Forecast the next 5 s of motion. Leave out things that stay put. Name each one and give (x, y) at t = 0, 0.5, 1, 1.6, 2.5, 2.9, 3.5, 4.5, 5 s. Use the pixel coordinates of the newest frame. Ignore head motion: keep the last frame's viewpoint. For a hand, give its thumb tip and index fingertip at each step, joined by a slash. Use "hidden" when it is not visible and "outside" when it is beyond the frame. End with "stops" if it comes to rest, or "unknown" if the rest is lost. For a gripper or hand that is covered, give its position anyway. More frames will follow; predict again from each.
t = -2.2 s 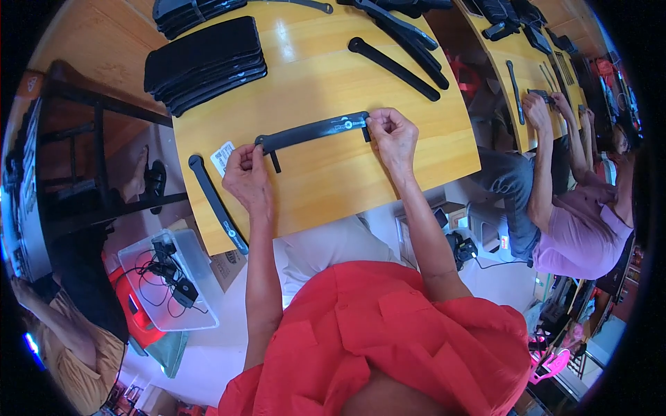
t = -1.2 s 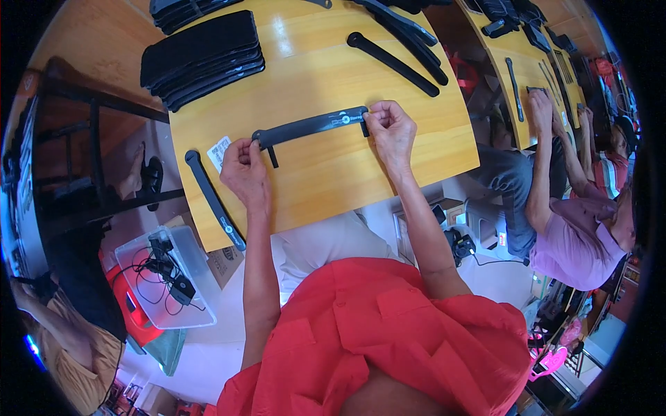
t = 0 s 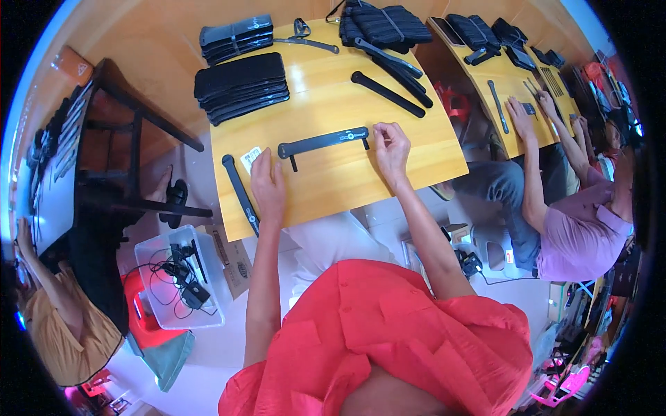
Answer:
stack of black straps with logos: (240, 193) (240, 193) (240, 193) (240, 193) (240, 193) (240, 193) (243, 194) (267, 184) (266, 185)
left hand: (278, 163)/(267, 150) (288, 167)/(268, 148) (290, 164)/(275, 143) (294, 166)/(280, 147) (302, 171)/(284, 146) (308, 173)/(287, 147) (234, 214)/(229, 202) (289, 212)/(294, 202) (303, 215)/(300, 205)
right hand: (378, 133)/(378, 128) (378, 140)/(378, 130) (380, 140)/(380, 132) (356, 147)/(358, 135) (324, 169)/(327, 139) (346, 162)/(350, 133) (318, 199)/(314, 175) (317, 230)/(309, 214) (329, 225)/(320, 220)

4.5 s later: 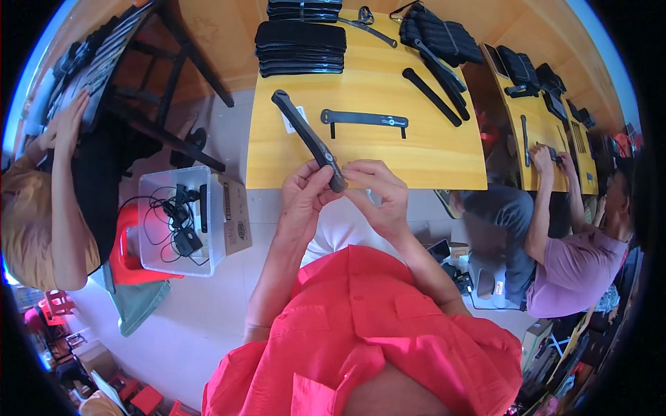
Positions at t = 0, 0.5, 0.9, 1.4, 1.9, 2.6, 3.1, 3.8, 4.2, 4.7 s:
stack of black straps with logos: (308, 137) (308, 137) (306, 139) (304, 133) (307, 135) (312, 134) (314, 147) (327, 217) (243, 170) (275, 146)
black strap with logo: hidden hidden hidden hidden hidden hidden hidden (405, 183) (443, 182) (425, 167)
left hand: (326, 167)/(331, 161) (340, 172)/(337, 164) (339, 171)/(335, 164) (340, 171)/(336, 157) (344, 174)/(340, 160) (343, 173)/(341, 159) (351, 187)/(339, 188) (278, 241)/(268, 256) (205, 206)/(208, 226) (277, 185)/(286, 205)
right hand: (347, 193)/(346, 173) (362, 190)/(356, 180) (361, 184)/(356, 177) (357, 181)/(357, 171) (361, 183)/(358, 177) (361, 182)/(358, 178) (361, 184)/(362, 180) (447, 166)/(444, 167) (491, 174)/(490, 177) (474, 180)/(473, 179)

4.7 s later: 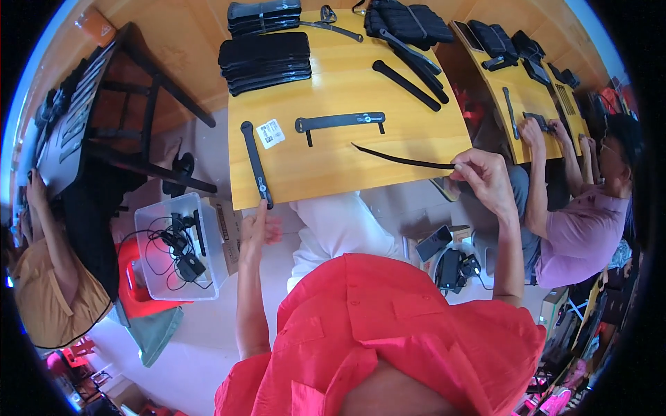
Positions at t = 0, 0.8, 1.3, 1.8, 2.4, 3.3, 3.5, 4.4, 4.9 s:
black strap with logo: (406, 161) (366, 197) (352, 168) (347, 141) (343, 129) stops
left hand: (264, 202)/(276, 219) (365, 205)/(365, 212) (311, 169)/(315, 169) (300, 146)/(301, 145) (296, 134)/(295, 133) stops
right hand: (459, 166)/(458, 166) (403, 188)/(395, 181) (403, 153)/(399, 157) (396, 135)/(396, 137) (388, 124)/(387, 127) stops

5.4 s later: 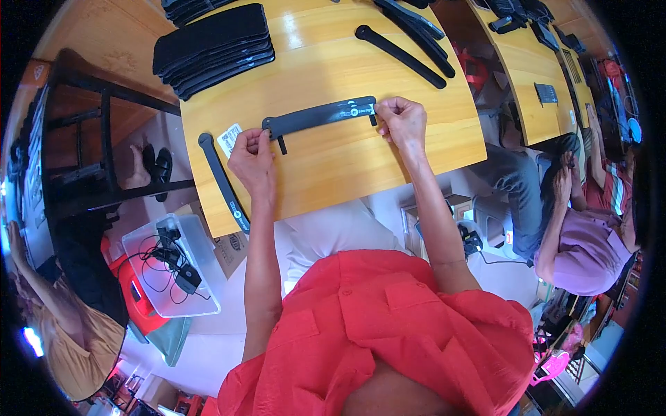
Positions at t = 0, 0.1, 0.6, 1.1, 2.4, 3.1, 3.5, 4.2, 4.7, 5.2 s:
stack of black straps with logos: (223, 182) (223, 182) (223, 182) (223, 182) (223, 182) (223, 182) (223, 182) (223, 187) (239, 214) (244, 217)
left hand: (265, 131)/(264, 133) (265, 131)/(264, 132) (266, 131)/(264, 132) (266, 132)/(264, 133) (256, 130)/(255, 129) (317, 148)/(284, 116) (304, 287)/(284, 240) outside (244, 370)/(269, 348) (269, 225)/(290, 211)
right hand: (377, 105)/(378, 112) (378, 105)/(378, 112) (378, 104)/(378, 112) (378, 103)/(378, 112) (389, 98)/(388, 101) (335, 144)/(338, 106) (303, 187)/(297, 155) (255, 219)/(235, 212) (263, 233)/(243, 217) (298, 240)/(283, 221)

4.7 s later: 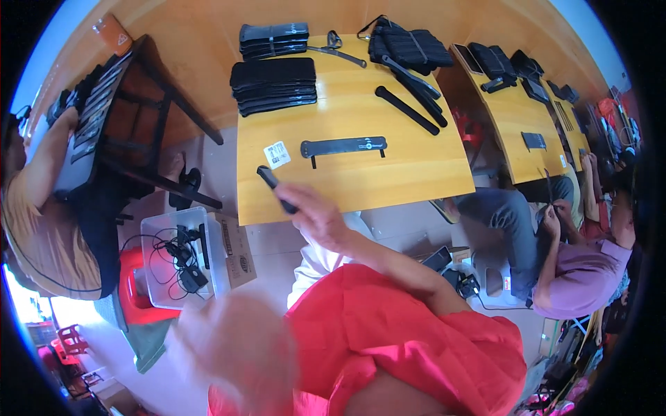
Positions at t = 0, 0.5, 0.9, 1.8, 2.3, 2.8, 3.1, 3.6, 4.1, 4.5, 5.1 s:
stack of black straps with logos: (278, 189) (289, 178) (281, 168) (283, 168) (282, 166) (285, 163) (287, 155) (344, 165) (348, 180) (342, 214) (255, 185)
black strap with logo: hidden hidden hidden hidden hidden hidden hidden (355, 197) (370, 176) (384, 183) (414, 166)
left hand: (263, 270)/(293, 251) (302, 191)/(319, 185) (325, 190)/(329, 173) (333, 191)/(334, 174) (334, 190)/(333, 173) (336, 192)/(334, 172) (339, 192)/(336, 173) (339, 206)/(330, 234) (321, 210)/(314, 243) (301, 234)/(289, 263) (256, 212)/(270, 230)
right hand: (289, 217)/(278, 195) (321, 210)/(315, 185) (351, 199)/(346, 188) (355, 196)/(348, 188) (354, 196)/(349, 190) (353, 191)/(350, 190) (353, 197)/(349, 194) (380, 185)/(377, 189) (409, 156)/(408, 159) (425, 155)/(421, 149) (467, 152)/(465, 148)

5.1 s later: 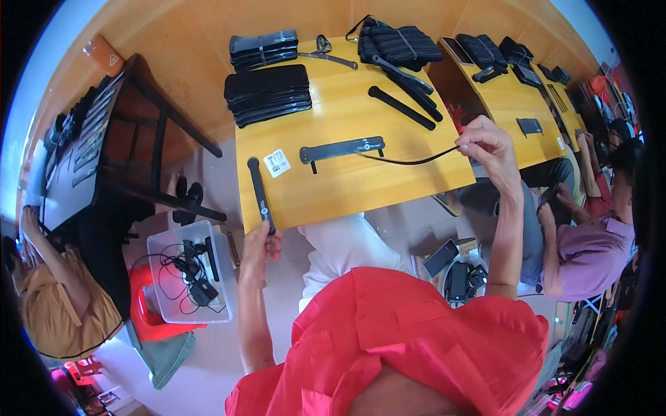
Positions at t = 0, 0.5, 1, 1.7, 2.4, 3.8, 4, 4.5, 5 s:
black strap with logo: (411, 162) (407, 196) (366, 200) (345, 166) (343, 157) stops
left hand: (262, 219)/(278, 236) (283, 217)/(285, 217) (334, 221)/(338, 223) (303, 173)/(303, 172) (301, 166)/(299, 165) stops
right hand: (462, 144)/(459, 140) (427, 183)/(421, 177) (409, 180)/(405, 167) (389, 158)/(389, 156) (385, 150)/(384, 147) unknown

